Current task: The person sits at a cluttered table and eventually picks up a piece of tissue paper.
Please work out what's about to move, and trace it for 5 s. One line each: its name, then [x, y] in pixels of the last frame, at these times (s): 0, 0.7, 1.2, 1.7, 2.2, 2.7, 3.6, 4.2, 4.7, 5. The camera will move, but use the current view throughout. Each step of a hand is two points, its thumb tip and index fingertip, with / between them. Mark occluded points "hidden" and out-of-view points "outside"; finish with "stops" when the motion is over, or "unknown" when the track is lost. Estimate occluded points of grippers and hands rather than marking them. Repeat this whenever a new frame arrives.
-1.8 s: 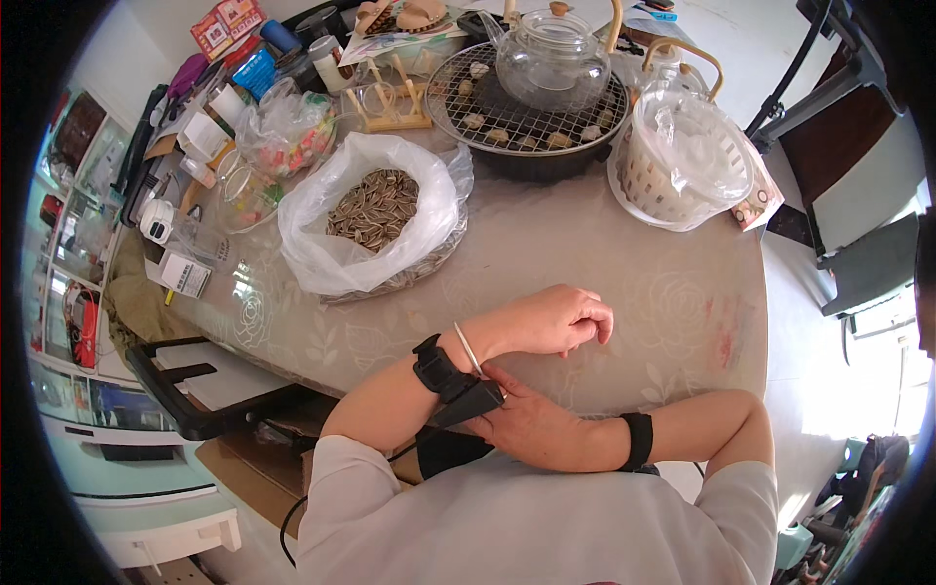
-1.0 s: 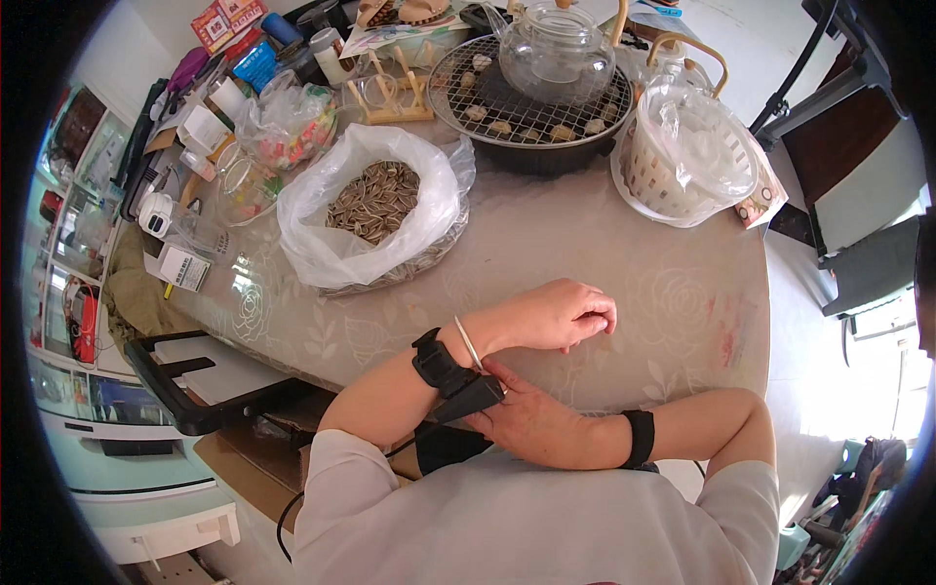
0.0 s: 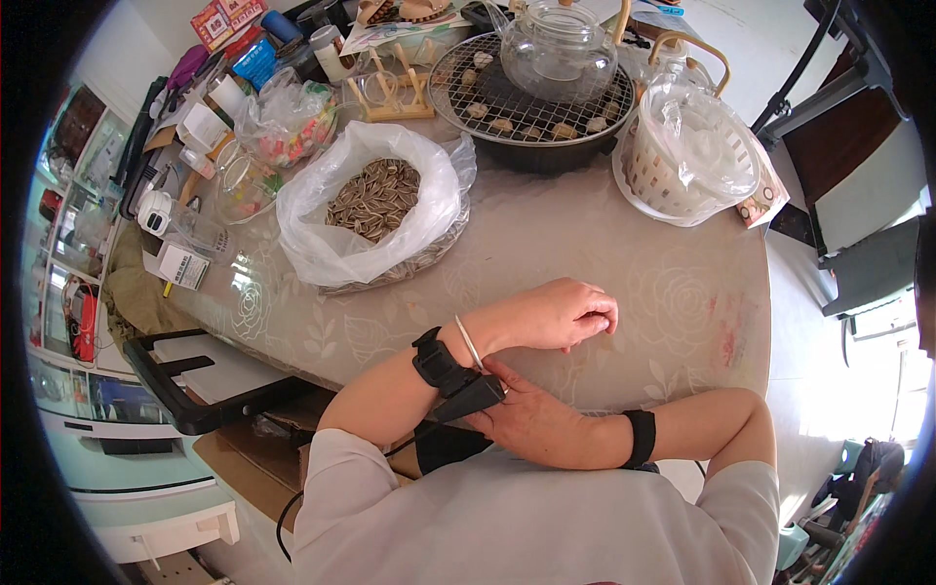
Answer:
left hand: [605, 325]/[603, 332] [608, 344]/[589, 328] [609, 344]/[588, 330] [599, 321]/[598, 335] [595, 323]/[600, 338] [607, 324]/[606, 331] [611, 332]/[603, 336] [617, 334]/[597, 335] [607, 323]/[607, 331] [607, 323]/[607, 331]

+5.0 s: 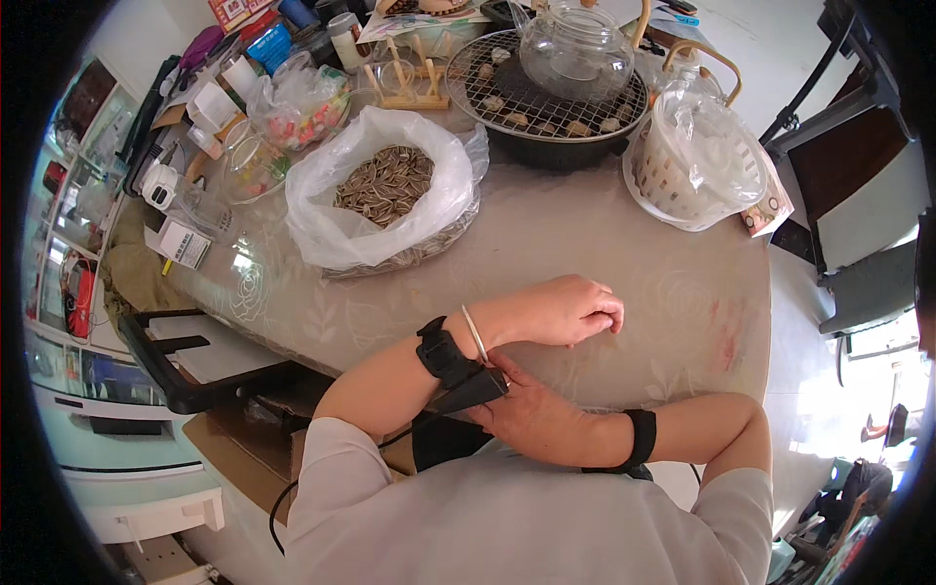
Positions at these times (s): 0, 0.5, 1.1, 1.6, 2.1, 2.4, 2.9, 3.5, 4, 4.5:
left hand: [611, 322]/[609, 330] [619, 329]/[606, 333] [622, 334]/[610, 337] [628, 347]/[645, 325] [624, 357]/[629, 353] [613, 342]/[608, 342] [613, 346]/[609, 344] stops

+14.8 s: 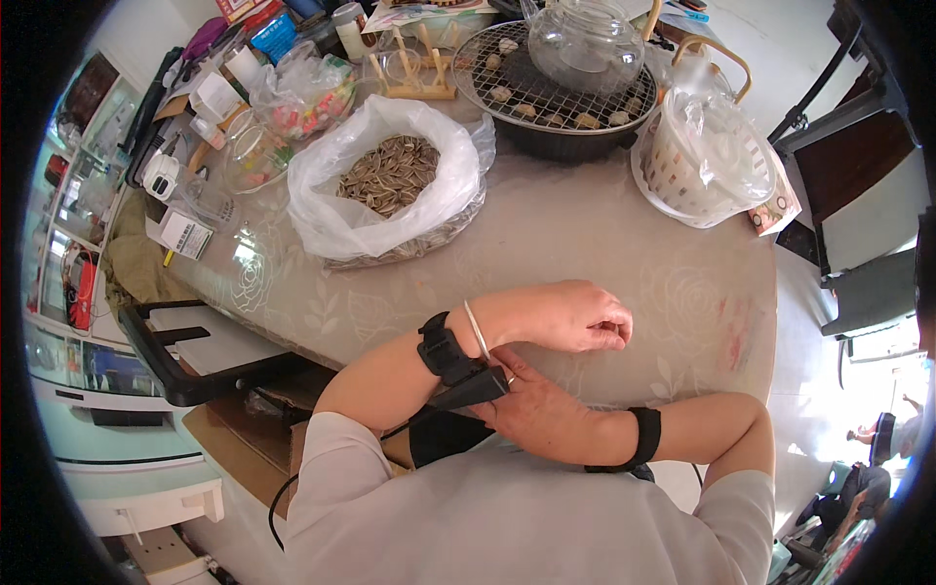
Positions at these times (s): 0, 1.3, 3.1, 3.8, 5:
left hand: [619, 347]/[617, 342] [624, 350]/[617, 343] [623, 350]/[616, 343] [616, 353]/[614, 344] [605, 289]/[607, 280]
right hand: [500, 417]/[454, 397] [496, 414]/[456, 393] [505, 416]/[456, 395] [494, 419]/[447, 397] [491, 394]/[466, 371]

